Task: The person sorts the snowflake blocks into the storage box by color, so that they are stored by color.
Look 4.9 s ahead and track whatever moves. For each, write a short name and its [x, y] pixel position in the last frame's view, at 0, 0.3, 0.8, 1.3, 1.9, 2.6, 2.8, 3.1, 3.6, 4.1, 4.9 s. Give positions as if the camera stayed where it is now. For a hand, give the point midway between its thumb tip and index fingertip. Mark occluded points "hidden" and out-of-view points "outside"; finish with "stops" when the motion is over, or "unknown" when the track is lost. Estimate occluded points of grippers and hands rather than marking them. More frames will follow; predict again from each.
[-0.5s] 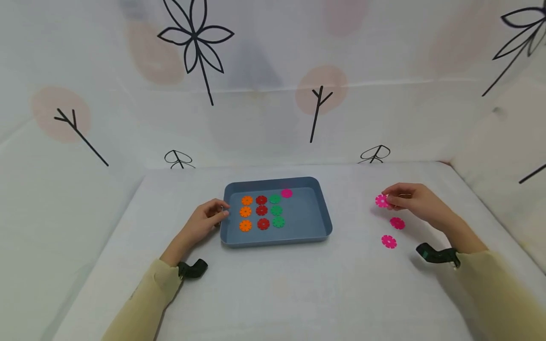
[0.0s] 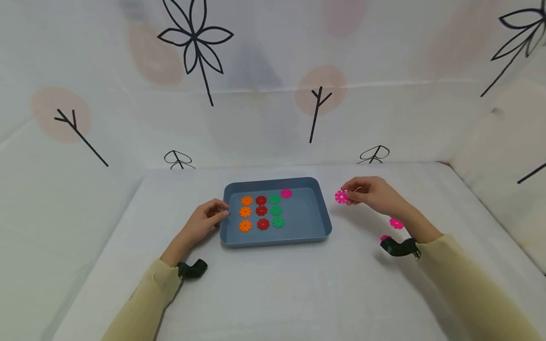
pink snowflake block: [342, 197] [321, 194] [300, 196] [292, 196] [291, 205] stops
right hand: [352, 194] [331, 191] [308, 191] [302, 191] [299, 200] [297, 198] [298, 198] [298, 195] [321, 182] [380, 200] [402, 221]

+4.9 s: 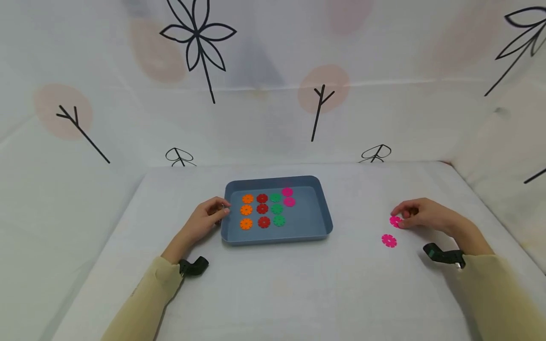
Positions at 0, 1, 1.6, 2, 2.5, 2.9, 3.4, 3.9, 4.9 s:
pink snowflake block: [396, 222] [400, 220] [392, 209] [374, 200] [345, 188] [322, 186] [299, 193] [291, 200] [292, 205]
right hand: [404, 220] [408, 216] [401, 205] [385, 198] [356, 187] [333, 184] [307, 191] [299, 197] [301, 200]

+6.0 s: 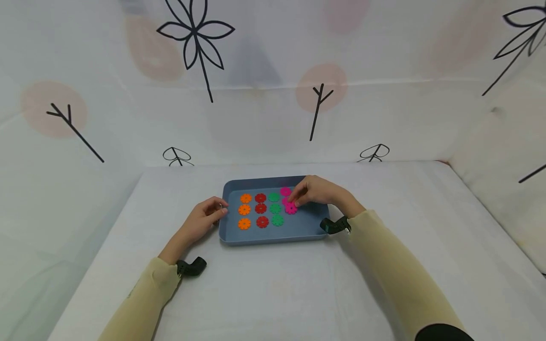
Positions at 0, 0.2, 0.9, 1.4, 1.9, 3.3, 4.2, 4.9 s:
pink snowflake block: [387, 241] [387, 241] [387, 241] [387, 241] [387, 241] [386, 237] [383, 230] [384, 231]
right hand: [300, 204] [300, 204] [299, 203] [305, 190] [350, 191] [392, 231] stops

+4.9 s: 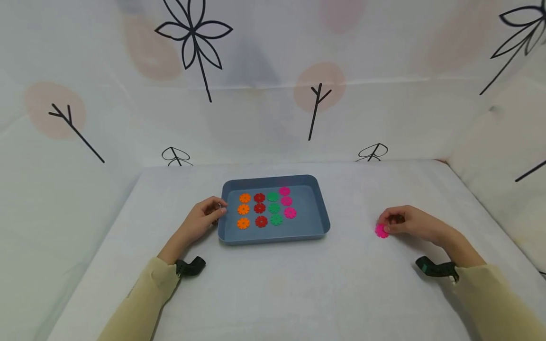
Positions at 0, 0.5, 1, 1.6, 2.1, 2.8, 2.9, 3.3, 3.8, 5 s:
pink snowflake block: [382, 230] [382, 228] [372, 217] [347, 205] [326, 200] [304, 205] [301, 205] [293, 211] [290, 216] [291, 226]
right hand: [390, 228] [392, 226] [384, 213] [358, 202] [335, 197] [313, 201] [310, 202] [300, 206] [299, 210] unknown

